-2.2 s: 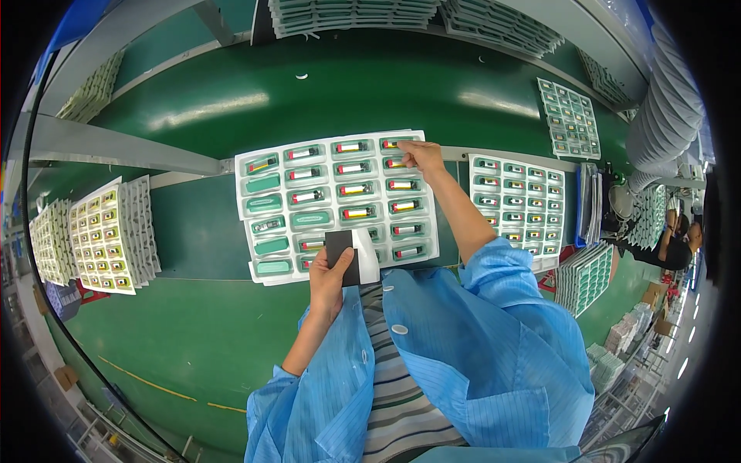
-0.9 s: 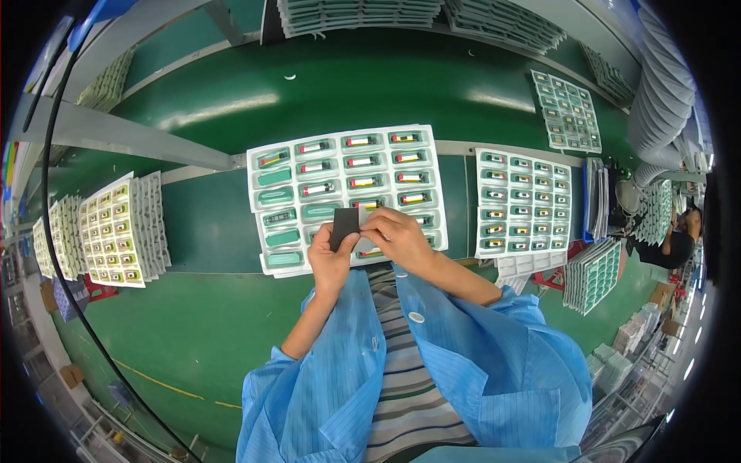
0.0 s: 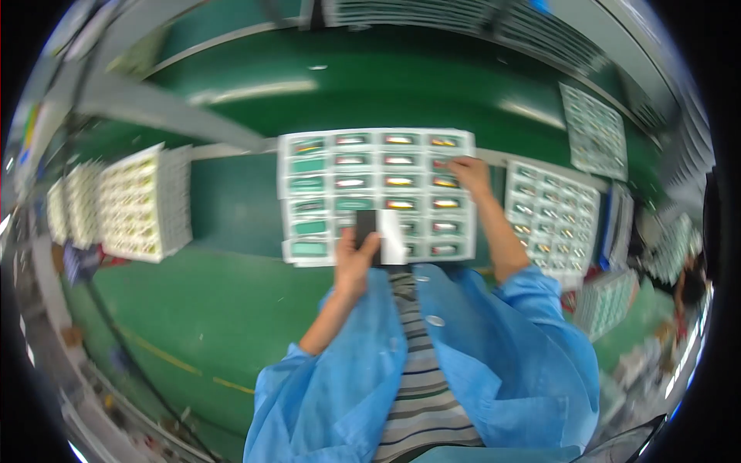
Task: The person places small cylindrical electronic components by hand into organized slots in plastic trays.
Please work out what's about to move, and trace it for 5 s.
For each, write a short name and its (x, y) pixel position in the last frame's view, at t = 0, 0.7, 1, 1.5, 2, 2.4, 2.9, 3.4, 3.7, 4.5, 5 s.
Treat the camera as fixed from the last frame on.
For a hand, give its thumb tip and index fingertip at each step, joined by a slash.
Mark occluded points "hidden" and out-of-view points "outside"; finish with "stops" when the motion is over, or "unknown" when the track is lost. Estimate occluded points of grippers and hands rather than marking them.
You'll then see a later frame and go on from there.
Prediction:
black foam sticker sheet with white backing: (379, 236) (385, 222) (384, 219) (380, 221) (371, 231) (382, 231) (407, 225) (407, 231) (403, 233) (410, 238) (420, 239)
left hand: (377, 236)/(372, 222) (384, 222)/(378, 214) (385, 220)/(381, 211) (381, 221)/(376, 211) (372, 230)/(367, 218) (380, 229)/(379, 220) (405, 222)/(405, 211) (408, 229)/(407, 217) (404, 230)/(402, 219) (412, 238)/(411, 226) (421, 242)/(419, 229)
right hand: (450, 164)/(451, 166) (460, 158)/(461, 161) (463, 157)/(462, 160) (461, 157)/(459, 158) (461, 167)/(461, 167) (471, 206)/(472, 205) (494, 233)/(493, 234) (467, 226)/(467, 223) (461, 230)/(460, 228) (448, 240)/(448, 239) (453, 242)/(454, 242)

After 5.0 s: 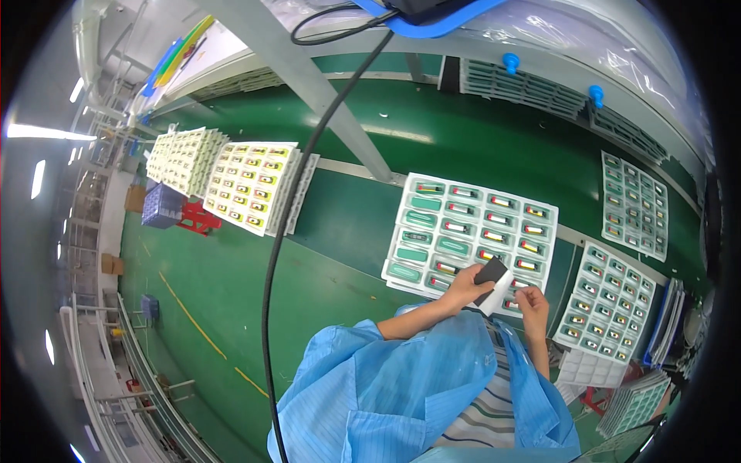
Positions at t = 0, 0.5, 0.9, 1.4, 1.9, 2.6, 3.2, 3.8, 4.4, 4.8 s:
black foam sticker sheet with white backing: (493, 284) (481, 286) (492, 284) (495, 292) (499, 280) (488, 280) (482, 280) (500, 265) (553, 190) (550, 183)
white plastic tray of green shells and batteries: (634, 206) (634, 206) (634, 206) (634, 206) (634, 206) (634, 206) (634, 206) (634, 206) (605, 207) (594, 201)
left hand: (494, 285)/(494, 275) (481, 284)/(483, 275) (495, 284)/(496, 273) (494, 292)/(498, 280) (489, 272)/(495, 263) (489, 270)/(495, 257) (483, 262)/(488, 260) (503, 248)/(502, 248) (555, 175)/(551, 180) (550, 170)/(543, 171)
right hand: (519, 293)/(520, 293) (514, 295)/(514, 295) (522, 298)/(522, 297) (517, 291)/(532, 271) (513, 286)/(528, 270) (501, 288)/(519, 273) (496, 291)/(512, 275) (530, 283)/(540, 269) (642, 235)/(651, 229) (632, 208)/(640, 208)

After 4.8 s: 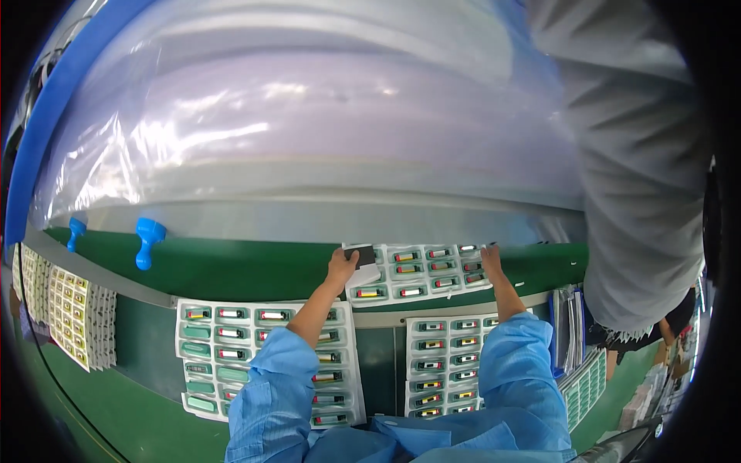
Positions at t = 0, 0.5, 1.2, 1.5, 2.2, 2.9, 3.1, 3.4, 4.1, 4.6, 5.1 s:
black foam sticker sheet with white backing: (361, 264) (363, 255) (351, 245) (339, 237) (253, 282) (188, 372) (192, 373) (174, 372) (262, 417) (246, 411) (242, 404)
white plastic tray of green shells and batteries: (421, 266) (412, 243) (410, 247) (400, 239) (332, 291) (262, 368) (265, 366) (264, 362) stops
left hand: (356, 250)/(350, 252) (358, 244)/(355, 244) (348, 238)/(348, 238) (334, 232)/(335, 230) (244, 278)/(250, 274) (178, 363)/(185, 360) (183, 365)/(192, 363) (167, 364)/(169, 349) (250, 408)/(263, 408) (234, 398)/(246, 397) (228, 390)/(236, 390)
right hand: (482, 248)/(492, 243) (484, 240)/(482, 234) (484, 243)/(485, 237) (480, 232)/(479, 217) (461, 265)/(470, 240) (371, 375)/(386, 349) (370, 375)/(386, 351) (367, 380)/(385, 355) (333, 313)/(337, 312) (328, 314)/(331, 315) (326, 313)/(332, 313)

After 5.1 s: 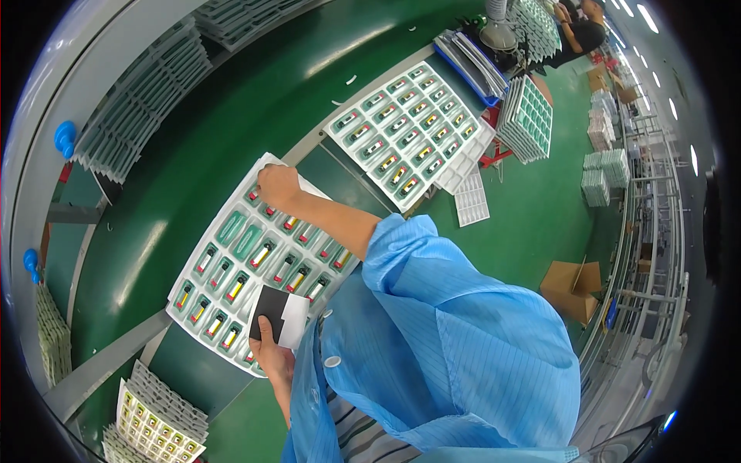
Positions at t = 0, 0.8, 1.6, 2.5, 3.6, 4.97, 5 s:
black foam sticker sheet with white backing: (279, 317) (273, 302) (288, 294) (286, 292) (290, 286) (275, 290) (274, 291)
left hand: (259, 317)/(265, 312) (251, 307)/(258, 292) (287, 295)/(280, 283) (276, 292)/(271, 276) (299, 291)/(278, 276) (283, 301)/(272, 292) (283, 302)/(270, 293)
right hand: (262, 189)/(266, 185) (282, 292)/(273, 277) (299, 276)/(282, 260) (299, 277)/(286, 263) (309, 280)/(305, 278) (283, 199)/(285, 198) (283, 199)/(286, 198)

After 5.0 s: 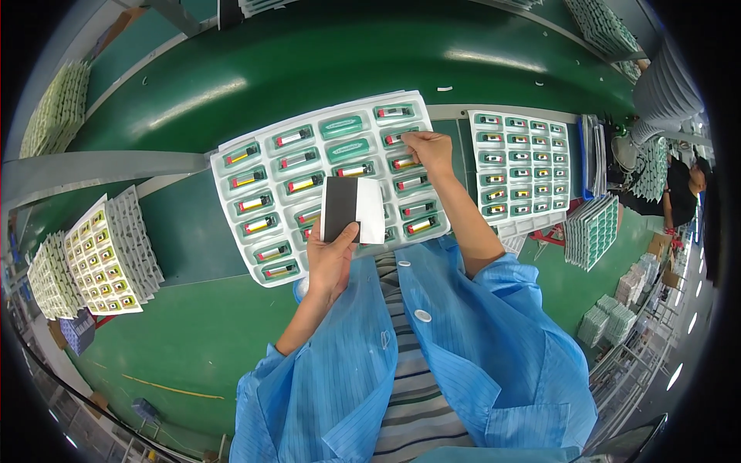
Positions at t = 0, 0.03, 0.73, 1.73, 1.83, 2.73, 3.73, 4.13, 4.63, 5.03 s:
black foam sticker sheet with white backing: (352, 210) (351, 210) (355, 202) (358, 200) (356, 198) (363, 200) (363, 214) (379, 250) stops
left hand: (353, 225)/(346, 208) (353, 225)/(345, 208) (356, 218)/(347, 206) (347, 223)/(341, 210) (348, 219)/(344, 208) (350, 225)/(353, 226) (347, 230)/(346, 213) (374, 252)/(375, 234) (388, 259)/(387, 249) (387, 244)/(386, 234)
right hand: (405, 137)/(406, 138) (405, 137)/(405, 138) (370, 222)/(369, 214) (412, 161)/(412, 162) (412, 162)/(414, 164) (377, 238)/(382, 235) (416, 183)/(425, 182) (396, 240)/(403, 233) (404, 243)/(399, 246) (403, 240)/(404, 231)

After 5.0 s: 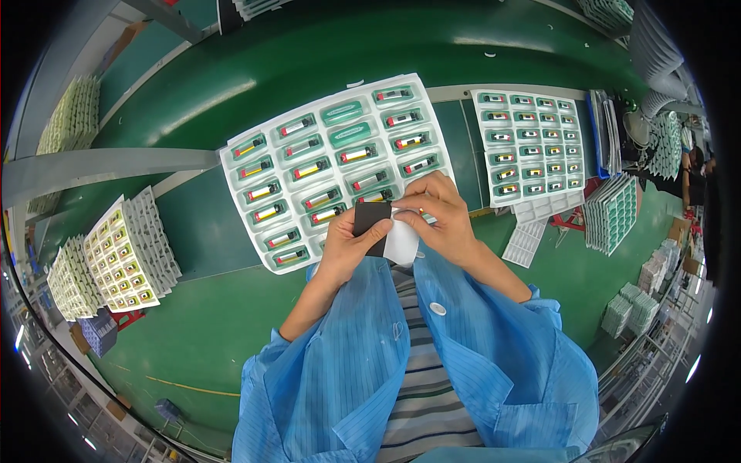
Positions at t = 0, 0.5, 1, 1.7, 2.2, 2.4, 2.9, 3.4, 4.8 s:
black foam sticker sheet with white backing: (384, 231) (384, 231) (379, 220) (356, 217) (361, 225) (363, 225) (367, 227) (383, 232) (376, 184)
left hand: (388, 221)/(388, 212) (389, 228)/(389, 222) (385, 230)/(392, 219) (356, 218)/(354, 211) (358, 221)/(355, 208) (360, 222)/(358, 207) (368, 224)/(366, 207) (386, 231)/(384, 217) (360, 203)/(336, 186)
right hand: (404, 216)/(403, 206) (403, 219)/(405, 210) (404, 222)/(397, 224) (448, 191)/(450, 187) (433, 189)/(434, 187) (434, 187)/(434, 185) (430, 189)/(436, 189) (400, 205)/(403, 198) (405, 205)/(409, 200)

